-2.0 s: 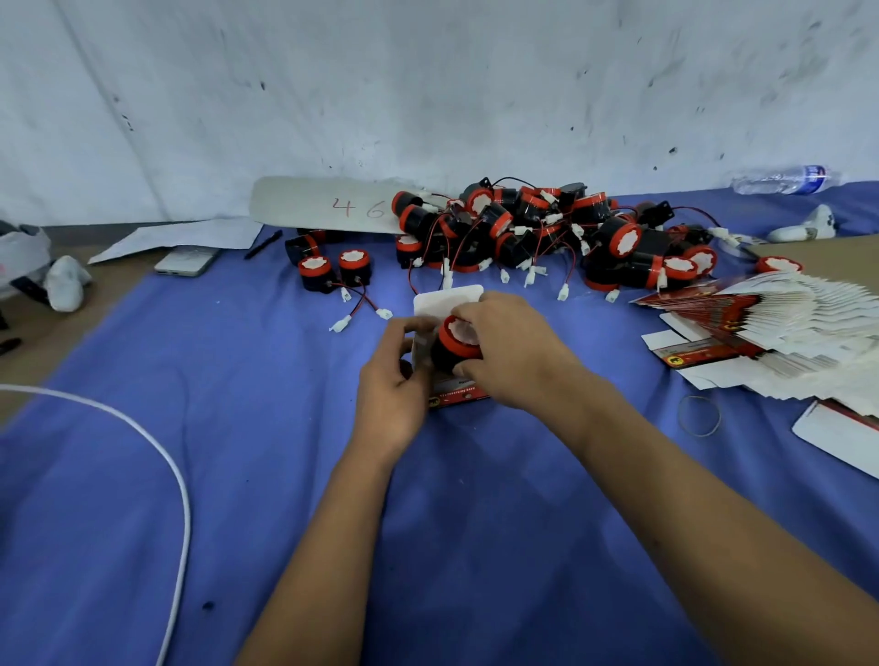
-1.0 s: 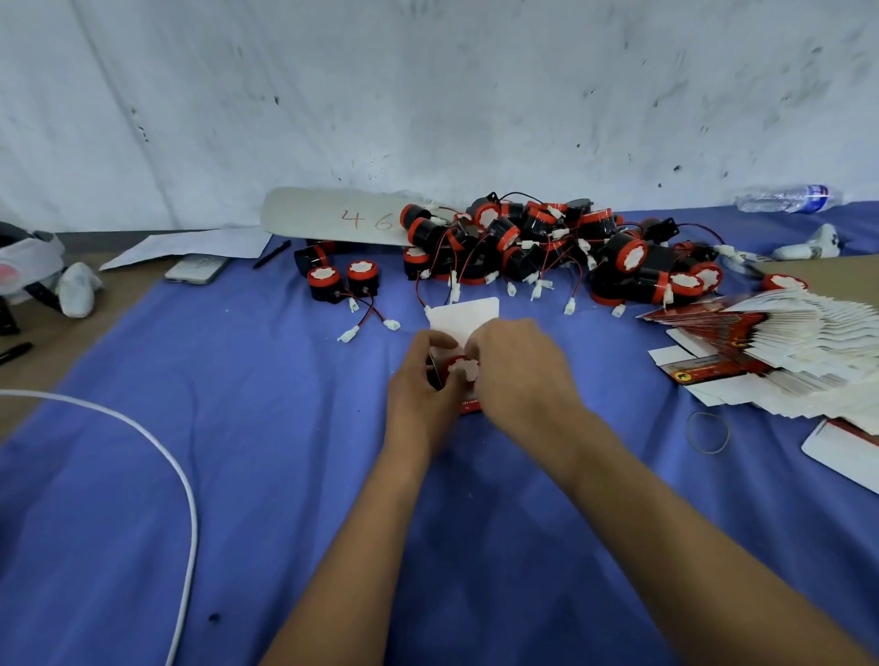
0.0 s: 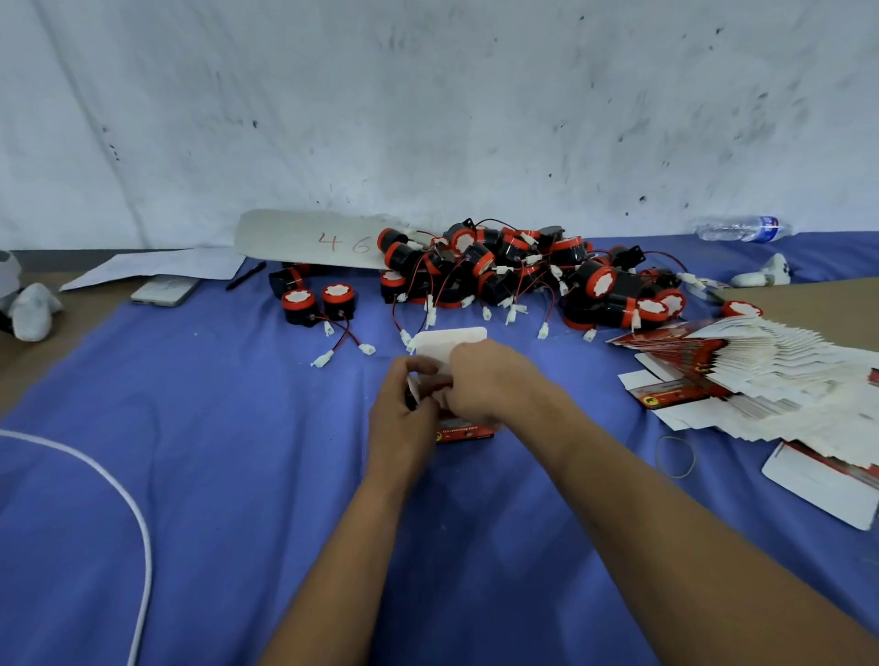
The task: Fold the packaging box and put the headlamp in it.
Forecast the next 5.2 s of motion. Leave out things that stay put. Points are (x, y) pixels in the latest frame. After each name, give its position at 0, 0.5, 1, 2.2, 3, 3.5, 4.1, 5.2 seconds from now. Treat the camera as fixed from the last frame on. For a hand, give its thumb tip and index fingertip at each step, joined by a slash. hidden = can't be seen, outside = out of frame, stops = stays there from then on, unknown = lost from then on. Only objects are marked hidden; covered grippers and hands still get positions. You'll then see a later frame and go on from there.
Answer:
red and white packaging box: (453, 405) (454, 400) (441, 387) (451, 410) (460, 411) (448, 397) (456, 408) (466, 411)
left hand: (430, 407)/(438, 374) (438, 398)/(435, 370) (449, 390)/(428, 373) (445, 410)/(442, 387) (457, 407)/(447, 391) (468, 432)/(449, 399) (463, 432)/(459, 399) (467, 429)/(467, 387)
right hand: (452, 388)/(465, 390) (487, 350)/(474, 351) (463, 369)/(459, 353) (442, 377)/(443, 399) (450, 389)/(449, 390) (441, 390)/(441, 401) (451, 393)/(437, 402) (465, 401)/(464, 409)

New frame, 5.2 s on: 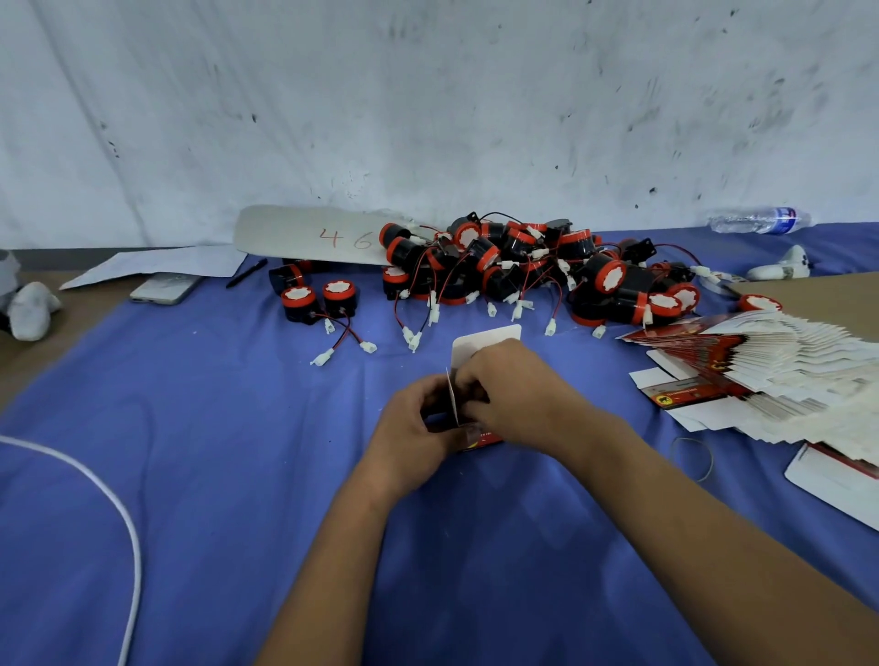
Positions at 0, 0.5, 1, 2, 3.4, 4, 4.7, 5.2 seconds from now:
red and white packaging box: (470, 412) (479, 416) (486, 414) (505, 429) (494, 439) (493, 437) (489, 430) (629, 416)
left hand: (471, 431)/(471, 387) (455, 382)/(480, 380) (476, 382)/(480, 405) (480, 412)/(488, 397) (492, 464)/(487, 401) (492, 448)/(485, 428) (480, 448)/(469, 438) (600, 441)/(601, 433)
right hand: (469, 401)/(468, 410) (473, 417)/(484, 440) (479, 441)/(498, 459) (514, 416)/(509, 399) (502, 425)/(490, 402) (495, 432)/(492, 412) (522, 455)/(511, 438) (671, 413)/(647, 401)

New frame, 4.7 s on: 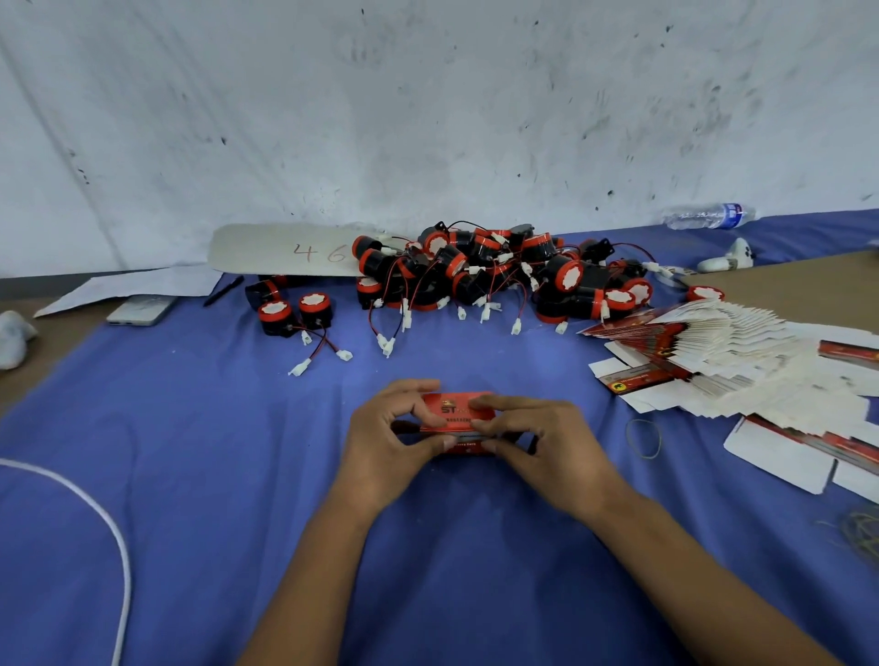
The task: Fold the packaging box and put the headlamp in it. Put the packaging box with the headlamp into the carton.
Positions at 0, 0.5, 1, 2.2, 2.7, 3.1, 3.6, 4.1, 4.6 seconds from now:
red and white packaging box: (456, 423) (574, 400) hidden hidden hidden hidden hidden hidden hidden
red and white packaging box: hidden hidden hidden hidden hidden (590, 251) (429, 401) (435, 417) (440, 417)
left hand: (450, 441)/(437, 431) (553, 425)/(551, 417) unknown
right hand: (488, 445)/(477, 430) (604, 393)/(587, 385) unknown

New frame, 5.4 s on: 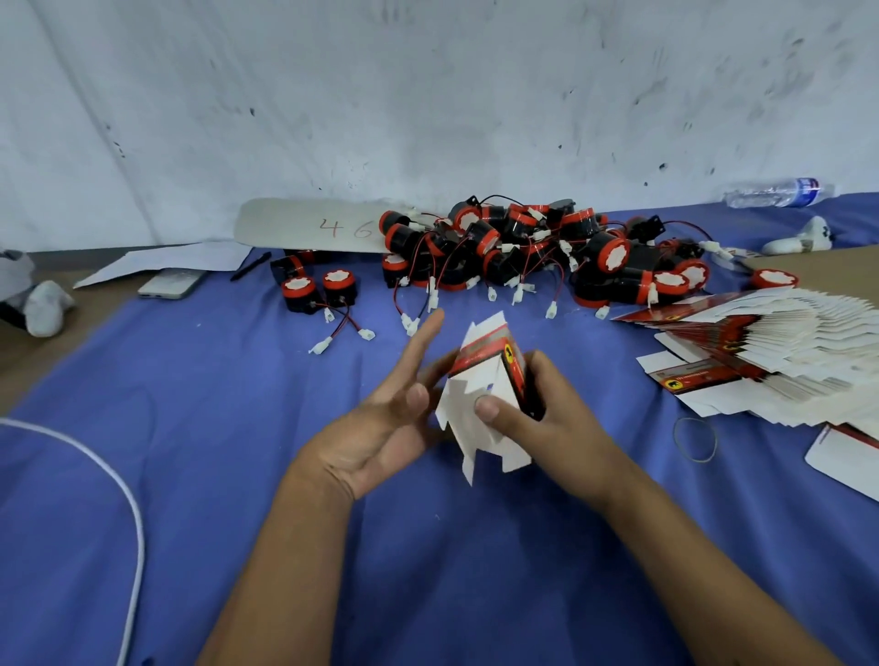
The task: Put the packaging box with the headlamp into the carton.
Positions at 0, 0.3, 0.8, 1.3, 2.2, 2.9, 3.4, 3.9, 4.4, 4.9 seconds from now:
red and white packaging box: (486, 391) (470, 406) (486, 393) (475, 388) (489, 366) (503, 355) (504, 358) (517, 352) (503, 363) (509, 365)
left hand: (458, 395)/(461, 321) (503, 411)/(458, 306) (494, 356)/(496, 318) (484, 358)/(480, 342) (467, 357)/(484, 310) (501, 392)/(506, 319) (498, 397)/(517, 367) (522, 382)/(517, 369) (522, 390)/(504, 318) (513, 402)/(477, 298)
right hand: (471, 404)/(497, 392) (480, 407)/(469, 402) (485, 400)/(475, 382) (469, 419)/(456, 392) (473, 409)/(492, 349) (511, 364)/(510, 336) (516, 365)/(503, 360) (525, 359)/(512, 366) (509, 373)/(507, 372) (512, 364)/(504, 375)

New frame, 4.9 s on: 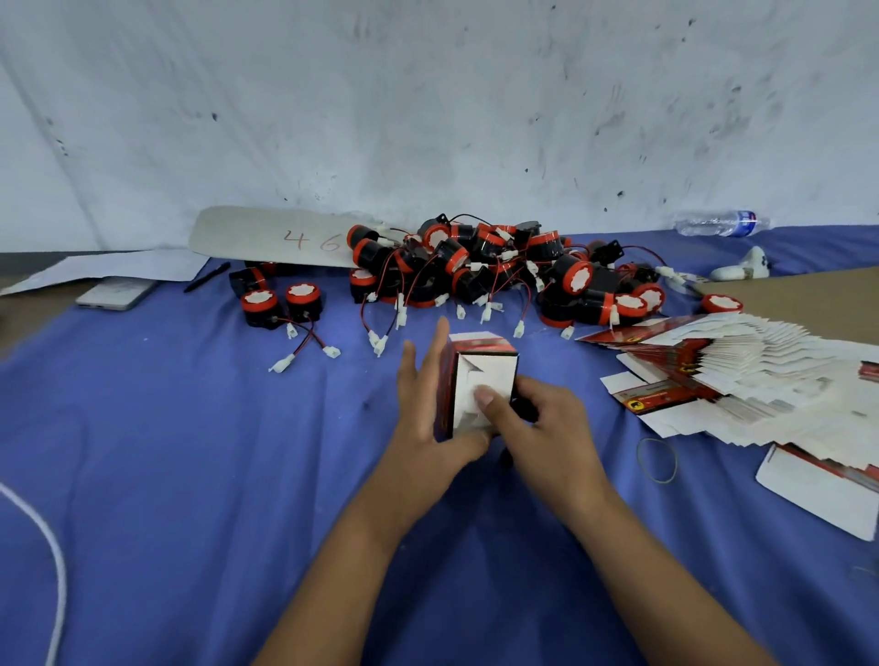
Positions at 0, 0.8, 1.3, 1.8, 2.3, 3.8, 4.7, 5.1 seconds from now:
red and white packaging box: (479, 387) (507, 381) (507, 385) (502, 392) (489, 378) (447, 365) (477, 355) (411, 380)
black and red headlamp: (571, 275) (571, 275) (571, 275) (571, 275) (571, 275) (569, 283) (523, 333) (488, 406)
black and red headlamp: (556, 308) (556, 308) (556, 308) (556, 308) (556, 308) hidden (563, 308) (558, 339)
left hand: (484, 425)/(448, 319) (492, 431)/(513, 344) (485, 423)/(504, 351) (485, 434)/(506, 353) (489, 399)/(468, 353) (406, 372)/(409, 346) (446, 365)/(440, 333) (371, 402)/(367, 374)
right hand: (483, 386)/(474, 397) (489, 402)/(485, 382) (487, 401)/(492, 371) (483, 417)/(487, 377) (480, 434)/(484, 420) (515, 331)/(536, 284) (506, 355)/(517, 323) (491, 346)/(518, 394)

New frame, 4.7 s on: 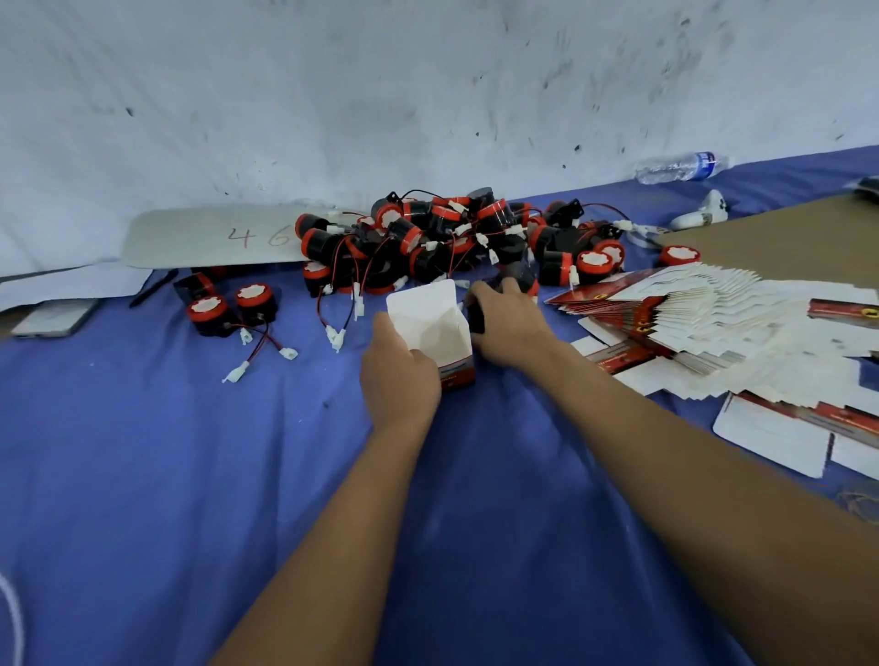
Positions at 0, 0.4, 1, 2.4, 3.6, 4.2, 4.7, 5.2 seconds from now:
red and white packaging box: (434, 341) (366, 377) (349, 401) (373, 406) (362, 404) (365, 388) (372, 410) (378, 418)
black and red headlamp: (481, 310) (445, 393) (428, 442) (367, 417) hidden hidden hidden hidden
black and red headlamp: (519, 280) (515, 313) stops
left hand: (403, 355)/(394, 323) (327, 405)/(320, 376) (300, 426)/(303, 388) (366, 395)/(348, 398) (376, 401)/(360, 396) (364, 408)/(358, 405) (373, 417)/(361, 417) (378, 411)/(367, 412)
right hand: (467, 335)/(476, 300) (443, 332)/(475, 377) (450, 480)/(403, 418) (435, 369)/(434, 367) (386, 355)/(384, 365) (370, 383)/(360, 394) (362, 392)/(365, 402) (302, 385)/(358, 416)

